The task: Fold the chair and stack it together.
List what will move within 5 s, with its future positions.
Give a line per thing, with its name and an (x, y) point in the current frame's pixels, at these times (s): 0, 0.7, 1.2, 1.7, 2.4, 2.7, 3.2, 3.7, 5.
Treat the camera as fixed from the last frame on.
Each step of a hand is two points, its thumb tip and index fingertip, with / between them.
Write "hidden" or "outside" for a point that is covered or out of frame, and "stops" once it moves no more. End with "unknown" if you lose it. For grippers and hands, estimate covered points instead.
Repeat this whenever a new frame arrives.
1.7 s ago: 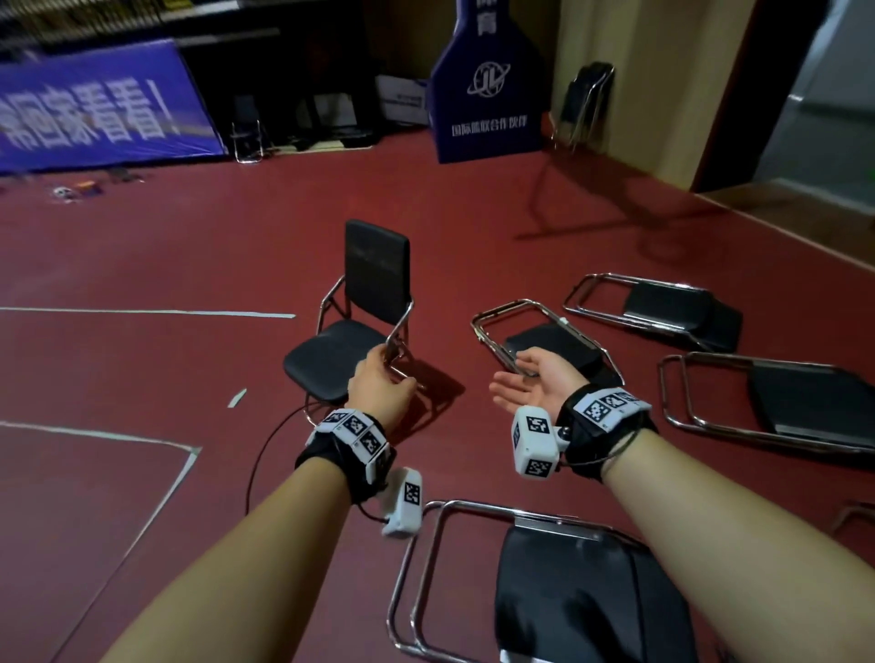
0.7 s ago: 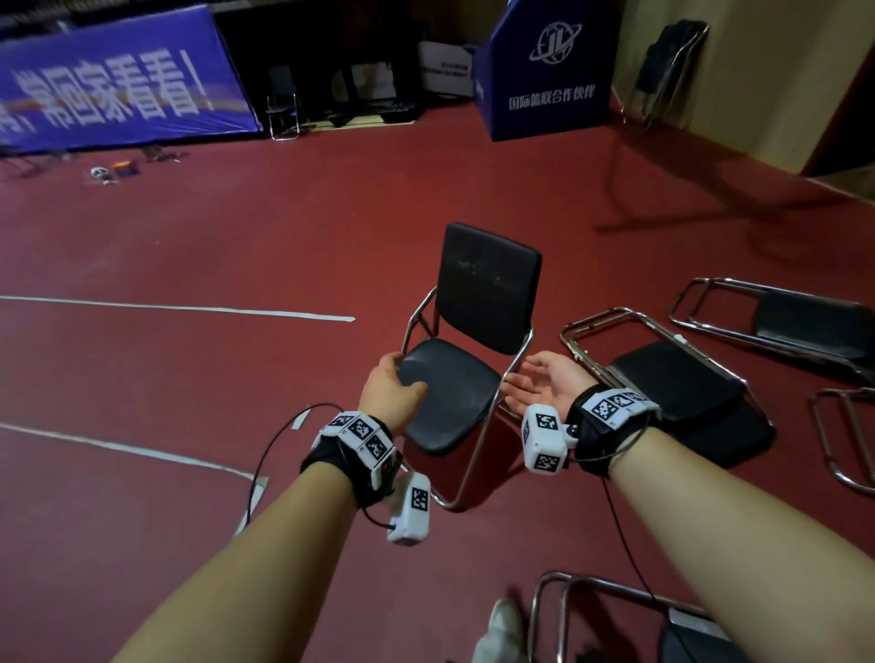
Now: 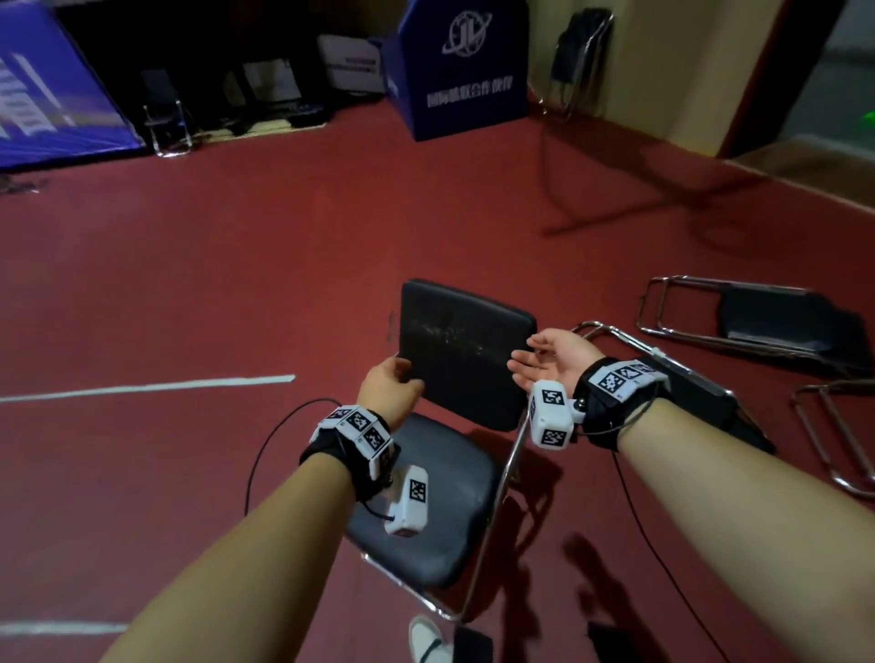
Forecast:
black folding chair with chrome frame: (444, 431) (444, 431) (444, 431) (451, 424) (422, 451) (414, 440) (421, 484) (426, 495) (399, 512)
left hand: (420, 382)/(410, 364) (435, 298)/(428, 297) (438, 310)/(436, 312) (406, 343)/(409, 339) (379, 423)/(374, 424) (364, 450)/(364, 461) (366, 558)/(342, 568) (375, 586)/(348, 606) (454, 558)/(466, 553)
right hand: (530, 340)/(528, 342) (495, 272)/(489, 269) (474, 294)/(472, 297) (468, 306)/(464, 307) (394, 410)/(402, 393) (369, 472)/(371, 453) (406, 533)/(401, 522) (418, 562)/(416, 548) (500, 503)/(499, 505)

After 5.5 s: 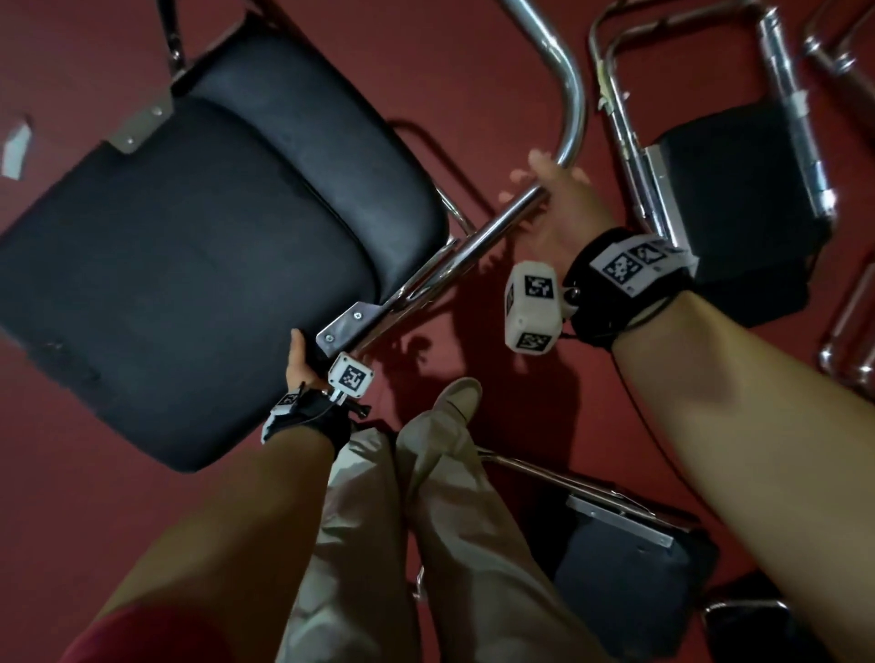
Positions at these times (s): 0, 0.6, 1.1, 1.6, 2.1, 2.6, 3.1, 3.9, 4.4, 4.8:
black folding chair with chrome frame: (260, 226) (247, 232) (234, 230) (234, 128) (292, 40) outside outside outside outside outside
left hand: (307, 322)/(355, 324) (258, 346)/(294, 341) (226, 334)/(277, 337) (205, 263)/(234, 258) (230, 169)/(239, 167) (368, 46)/(224, 44) outside outside outside (584, 8)/outside
right hand: (528, 159)/(534, 167) (537, 203)/(536, 214) (522, 222)/(530, 232) (587, 225)/(582, 244) (619, 237)/(609, 256) (714, 192)/(720, 214) (804, 171)/(800, 205) outside outside outside

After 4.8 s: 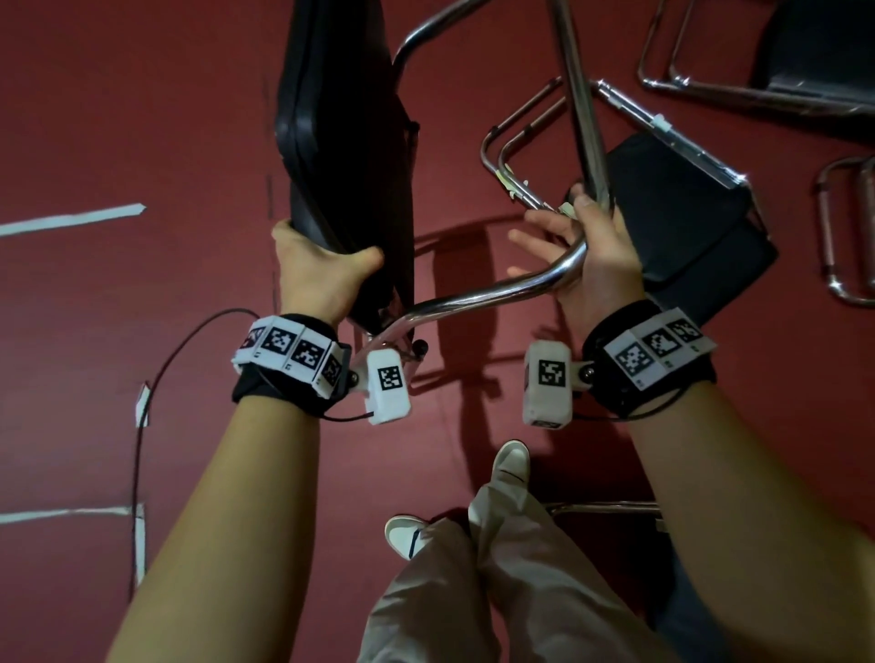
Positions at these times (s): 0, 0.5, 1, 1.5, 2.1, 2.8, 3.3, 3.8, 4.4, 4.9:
black folding chair with chrome frame: (372, 171) (443, 165) (477, 153) (482, 135) (522, 144) (573, 200) (582, 287) (519, 367) (499, 415) (504, 402)
left hand: (380, 247)/(312, 227) (464, 276)/(384, 235) (470, 259)/(393, 192) (483, 237)/(392, 161) (467, 187)/(426, 154) (529, 280)/(555, 187) (575, 354)/(627, 298) (526, 416)/(578, 396) (513, 477)/(554, 465) (507, 442)/(545, 434)
right hand: (574, 199)/(567, 197) (575, 195)/(568, 188) (552, 196)/(581, 186) (555, 174)/(571, 157) (627, 129)/(597, 139) (680, 224)/(691, 205) (704, 374)/(700, 374) (611, 487)/(593, 480) (560, 539)/(543, 526) (565, 505)/(545, 497)

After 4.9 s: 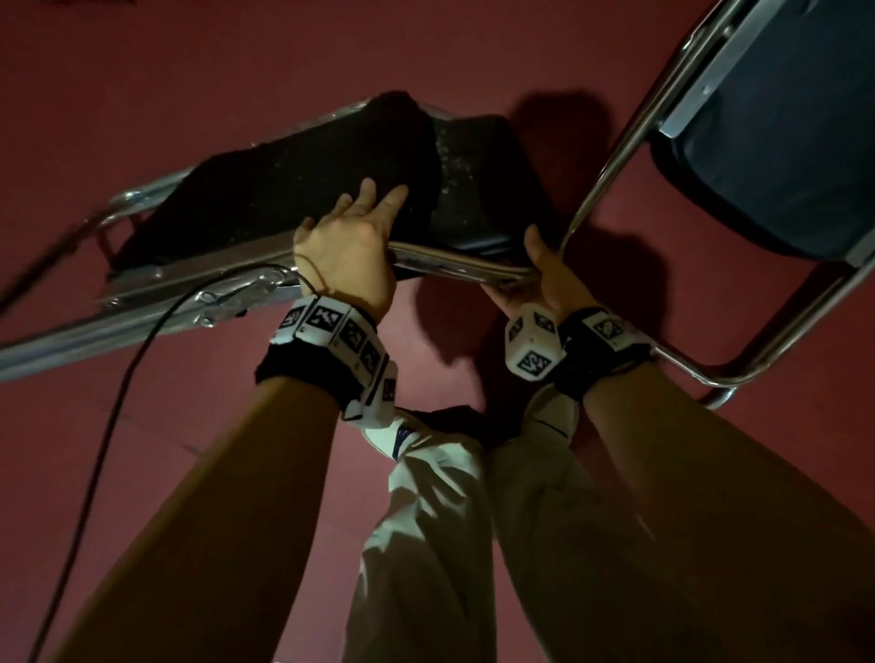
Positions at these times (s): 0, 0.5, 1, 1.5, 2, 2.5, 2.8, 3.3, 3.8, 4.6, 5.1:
black folding chair with chrome frame: (301, 205) (314, 243) (338, 278) (334, 305) (339, 302) (411, 324) stops
left hand: (371, 247)/(396, 175) (398, 348)/(421, 280) (421, 379)/(432, 325) (419, 395)/(431, 351) (427, 399)/(433, 351) (324, 406)/(270, 319) unknown
right hand: (520, 225)/(497, 250) (511, 295)/(494, 313) (493, 336)/(487, 350) (481, 351)/(477, 363) (485, 371)/(486, 373) (521, 389)/(507, 410) unknown

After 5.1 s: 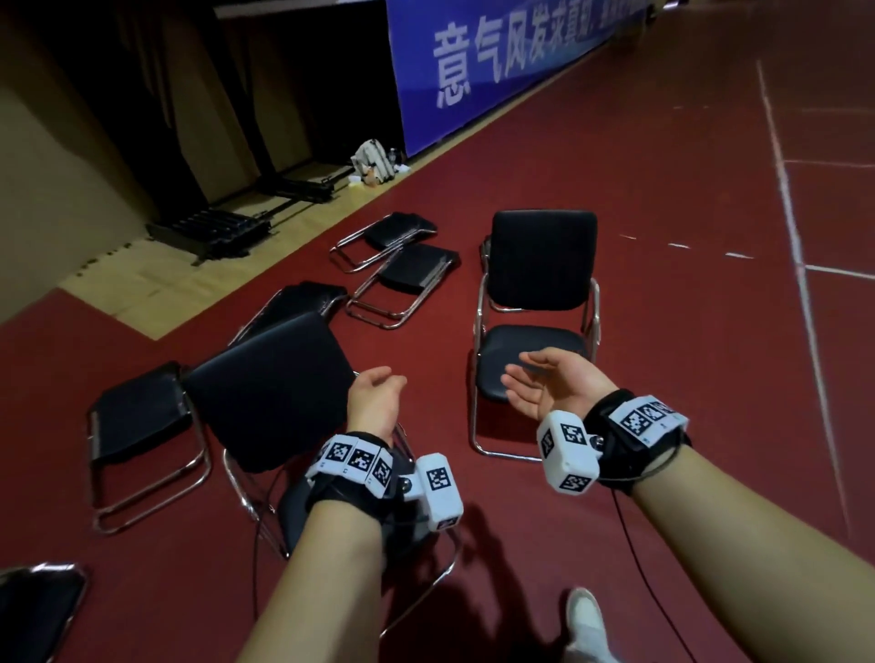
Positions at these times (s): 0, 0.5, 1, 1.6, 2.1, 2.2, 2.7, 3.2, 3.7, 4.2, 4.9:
black folding chair with chrome frame: (308, 451) (308, 451) (308, 451) (308, 451) (319, 440) (316, 444) (318, 443) (331, 479) (335, 498) (358, 527) (373, 532)
left hand: (405, 377)/(398, 367) (326, 326)/(317, 325) (224, 356)/(218, 350) (223, 361)/(227, 346) (259, 363)/(257, 355) (261, 359)/(258, 355) (273, 370)/(274, 367) (327, 437)/(329, 435) (362, 474)/(367, 483) (399, 543)/(408, 550) (424, 573)/(434, 591)
right hand: (521, 358)/(516, 361) (404, 276)/(404, 275) (281, 291)/(279, 298) (251, 302)/(251, 304) (264, 331)/(260, 338) (267, 335)/(265, 343) (289, 342)/(277, 346) (340, 405)/(311, 401) (393, 479)/(345, 471) (406, 496)/(386, 497) (416, 515)/(406, 513)

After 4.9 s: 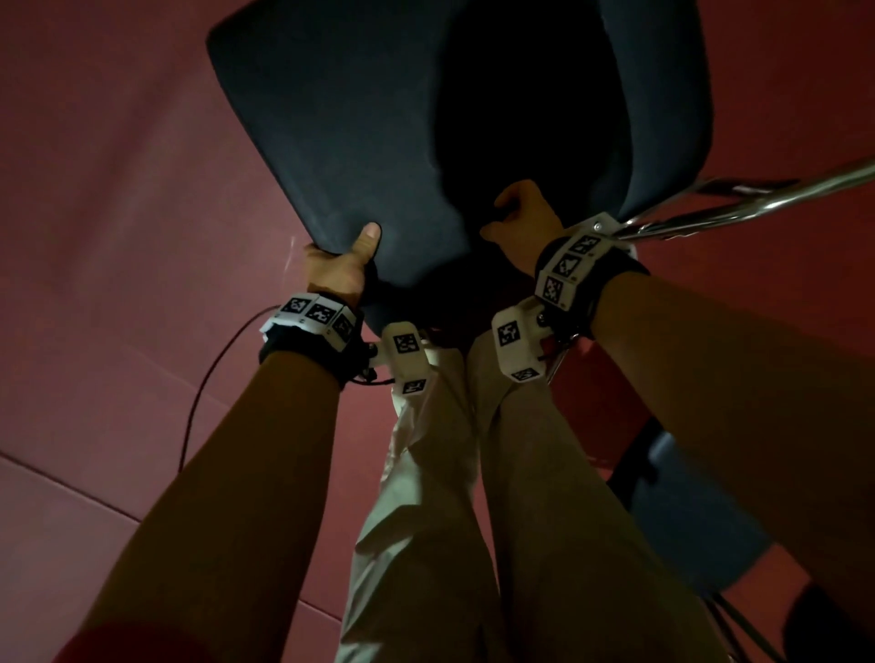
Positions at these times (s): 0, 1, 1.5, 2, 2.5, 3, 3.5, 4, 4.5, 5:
black folding chair with chrome frame: (506, 130) (462, 107) (423, 108) (447, 110) (438, 68) outside outside outside outside outside
left hand: (375, 225)/(352, 236) (470, 326)/(479, 330) (538, 296)/(530, 284) unknown
right hand: (488, 228)/(500, 205) (596, 268)/(584, 263) (858, 178)/(846, 169) outside outside outside outside outside outside outside

